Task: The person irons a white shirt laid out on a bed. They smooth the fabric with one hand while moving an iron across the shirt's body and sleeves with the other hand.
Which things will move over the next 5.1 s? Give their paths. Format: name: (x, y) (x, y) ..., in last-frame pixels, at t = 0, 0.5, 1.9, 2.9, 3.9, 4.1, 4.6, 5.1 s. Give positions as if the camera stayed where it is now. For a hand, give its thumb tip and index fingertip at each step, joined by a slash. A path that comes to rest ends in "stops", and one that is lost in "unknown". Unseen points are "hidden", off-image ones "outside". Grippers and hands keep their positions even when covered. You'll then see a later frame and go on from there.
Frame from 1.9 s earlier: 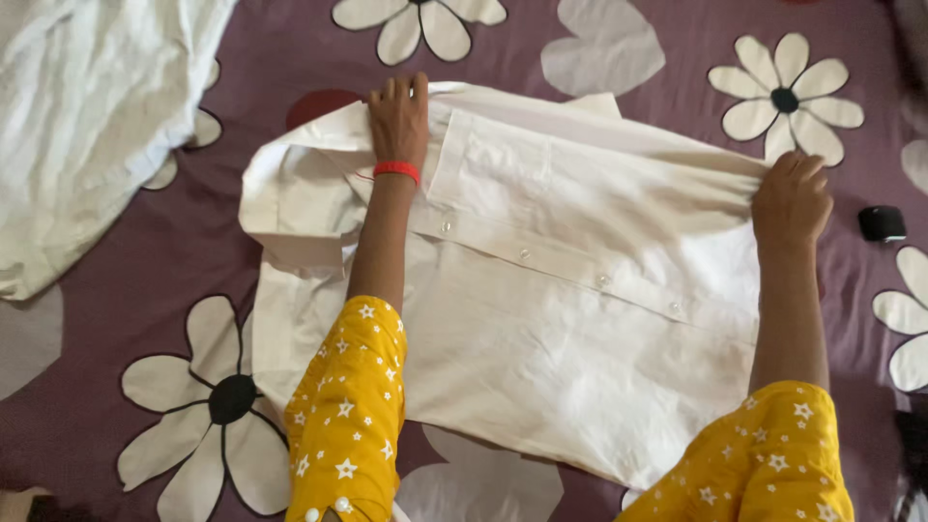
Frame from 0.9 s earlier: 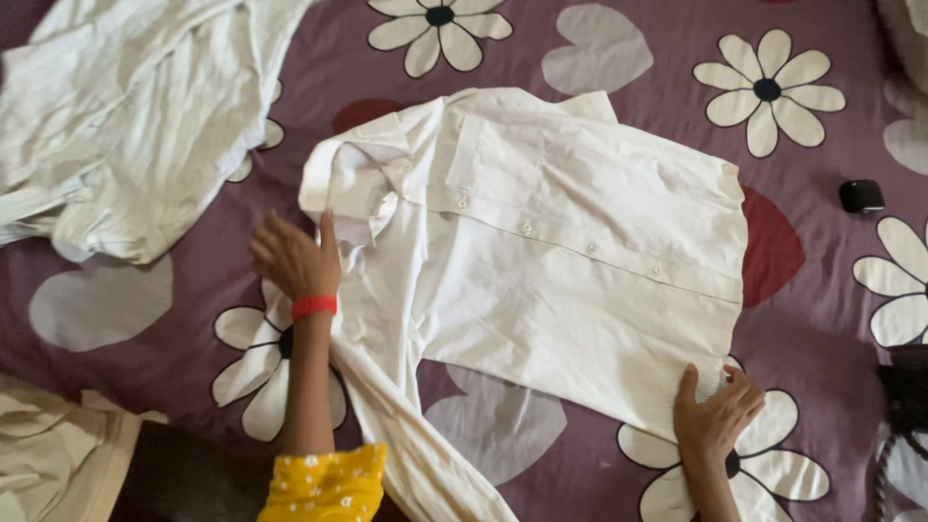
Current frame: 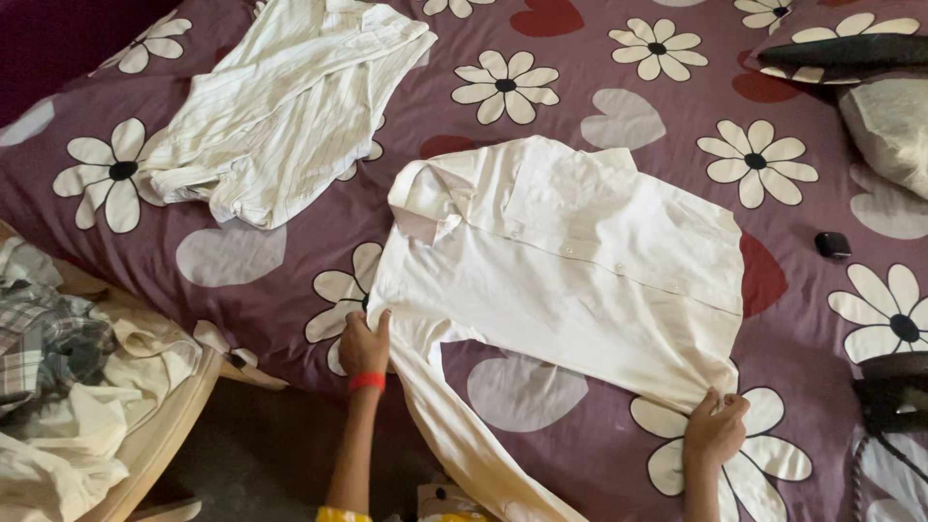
white button-up shirt: (563, 258) (563, 267) (585, 262) (565, 266) (573, 258) (566, 254) (554, 247) (528, 224)
left hand: (386, 314)/(362, 317) (394, 398)/(393, 391) (327, 433)/(325, 429) (389, 315)/(372, 316) (529, 222)/(522, 198) (515, 217)/(507, 191) (515, 212)/(508, 184) (510, 210)/(501, 181)
right hand: (713, 387)/(730, 396) (718, 384)/(731, 394) (749, 389)/(768, 398) (717, 404)/(740, 420) (670, 296)/(685, 280) (652, 292)/(668, 282) (583, 192)/(597, 184) (613, 74)/(646, 86)

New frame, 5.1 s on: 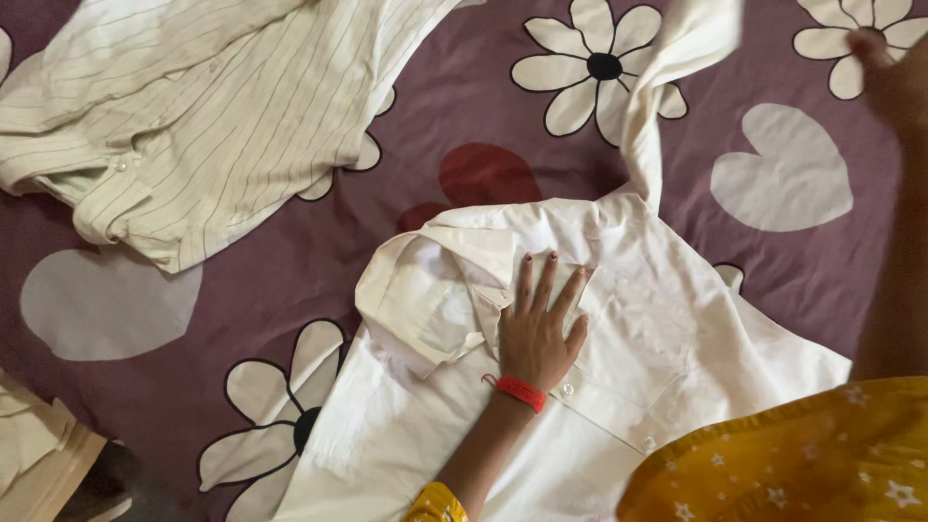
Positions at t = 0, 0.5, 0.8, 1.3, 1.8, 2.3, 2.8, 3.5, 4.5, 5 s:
white button-up shirt: (631, 442) (618, 430) (621, 425) (641, 445) (641, 445) (673, 484) (664, 478) (665, 481) (661, 469) (679, 474)
left hand: (584, 317)/(581, 265) (588, 316)/(588, 263) (595, 315)/(591, 263) (595, 320)/(589, 269) (595, 328)/(589, 278) (589, 337)/(587, 286) (591, 337)/(590, 286) (593, 339)/(591, 291) (599, 332)/(596, 282) (605, 332)/(601, 284)
right hand: (840, 73)/(894, 110) (801, 30)/(811, 35) (737, 87)/(849, 49) (726, 148)/(783, 115) outside outside outside outside outside outside/(924, 512)

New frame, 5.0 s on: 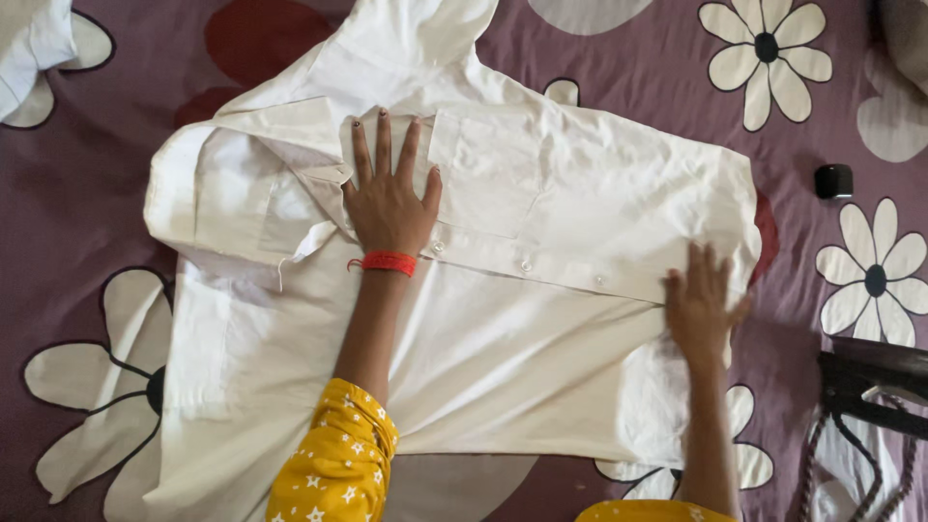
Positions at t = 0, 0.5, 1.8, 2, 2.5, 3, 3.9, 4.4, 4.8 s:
white button-up shirt: (519, 276) (519, 276) (520, 229) (526, 223) (518, 223) stops
black corded clothes iron: (877, 384) (877, 384) (877, 384) (877, 384) (877, 384) outside (701, 499) (735, 450) (756, 450)
left hand: (433, 170)/(415, 116) (420, 166)/(403, 110) (205, 358)/(175, 365) (192, 363)/(174, 364) (267, 370)/(233, 347) (614, 429)/(638, 400) (583, 411)/(592, 384) (544, 371)/(567, 333) (542, 362)/(565, 323)
right hand: (668, 275)/(690, 246) (681, 426)/(702, 393) (664, 449)/(669, 429) (679, 447)/(683, 421) (756, 453)/(776, 443) (863, 328)/(887, 332) (700, 354)/(694, 358) (726, 329)/(728, 316) (742, 317)/(734, 332)

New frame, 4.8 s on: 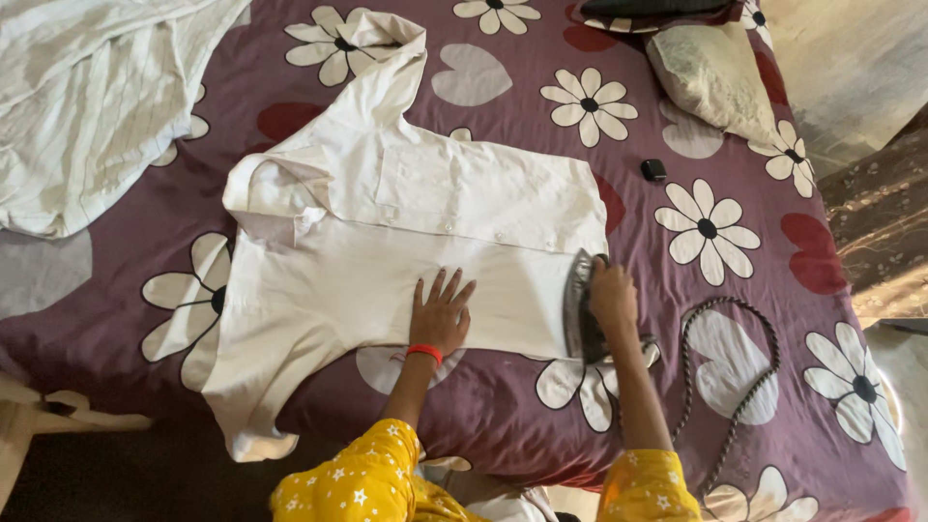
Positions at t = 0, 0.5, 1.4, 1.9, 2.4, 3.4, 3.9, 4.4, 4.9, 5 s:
black corded clothes iron: (584, 306) (577, 311) (594, 312) (601, 306) (607, 309) (568, 319) (577, 310) (588, 310) (585, 312) (576, 324)
right hand: (595, 262)/(606, 281) (586, 263)/(596, 282) (613, 272)/(620, 293) (617, 264)/(624, 283) (625, 265)/(632, 284) (588, 272)/(597, 291) (596, 261)/(604, 282) (604, 265)/(611, 284) (600, 267)/(606, 288) (589, 275)/(598, 296)

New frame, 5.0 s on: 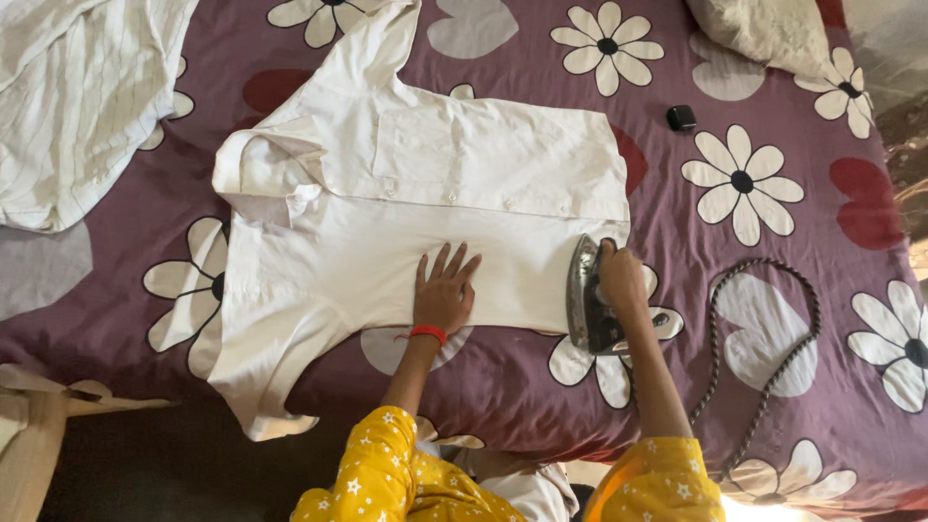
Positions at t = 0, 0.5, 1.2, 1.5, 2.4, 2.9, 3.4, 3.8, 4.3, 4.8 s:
black corded clothes iron: (589, 294) (559, 271) (593, 288) (598, 265) (557, 267) (569, 261) (581, 262) (591, 267) (600, 265) (521, 278)
left hand: (467, 283)/(479, 255) (459, 285)/(472, 256) (460, 291)/(472, 263) (464, 276)/(474, 248) (458, 276)/(464, 242) (457, 275)/(464, 245) (456, 274)/(465, 246) (457, 277)/(467, 248) (456, 274)/(466, 245) (476, 278)/(479, 271)
right hand: (605, 237)/(614, 259) (574, 213)/(584, 234) (621, 237)/(628, 257) (622, 211)/(630, 234) (558, 221)/(574, 230) (574, 211)/(590, 228) (593, 213)/(605, 232) (608, 218)/(618, 238) (625, 216)/(632, 238) (518, 243)/(535, 247)

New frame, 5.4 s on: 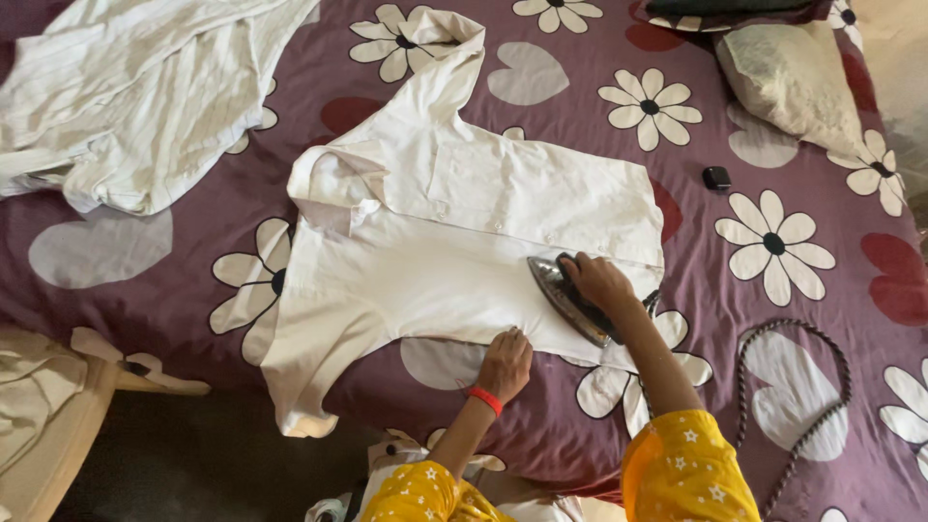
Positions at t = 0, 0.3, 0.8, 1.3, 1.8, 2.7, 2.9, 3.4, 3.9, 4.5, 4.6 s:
black corded clothes iron: (571, 299) (584, 300) (619, 306) (644, 310) (584, 314) (570, 291) (554, 274) (619, 311) (502, 290) (512, 297) (544, 303)
left hand: (525, 354)/(525, 343) (524, 350)/(525, 339) (521, 342)/(523, 337) (520, 338)/(529, 329) (572, 372)/(577, 347) (575, 387)/(582, 358) (575, 389)/(582, 361) (506, 346)/(513, 324) (329, 316)/(333, 288) (320, 318)/(327, 291) (320, 317)/(329, 290)
right hand: (565, 269)/(579, 270) (580, 264)/(594, 267) (624, 270)/(628, 262) (657, 265)/(668, 278) (584, 282)/(597, 285) (560, 254)/(578, 259) (545, 239)/(562, 245) (614, 269)/(628, 281) (487, 252)/(505, 264) (519, 264)/(520, 254) (552, 271)/(554, 258)

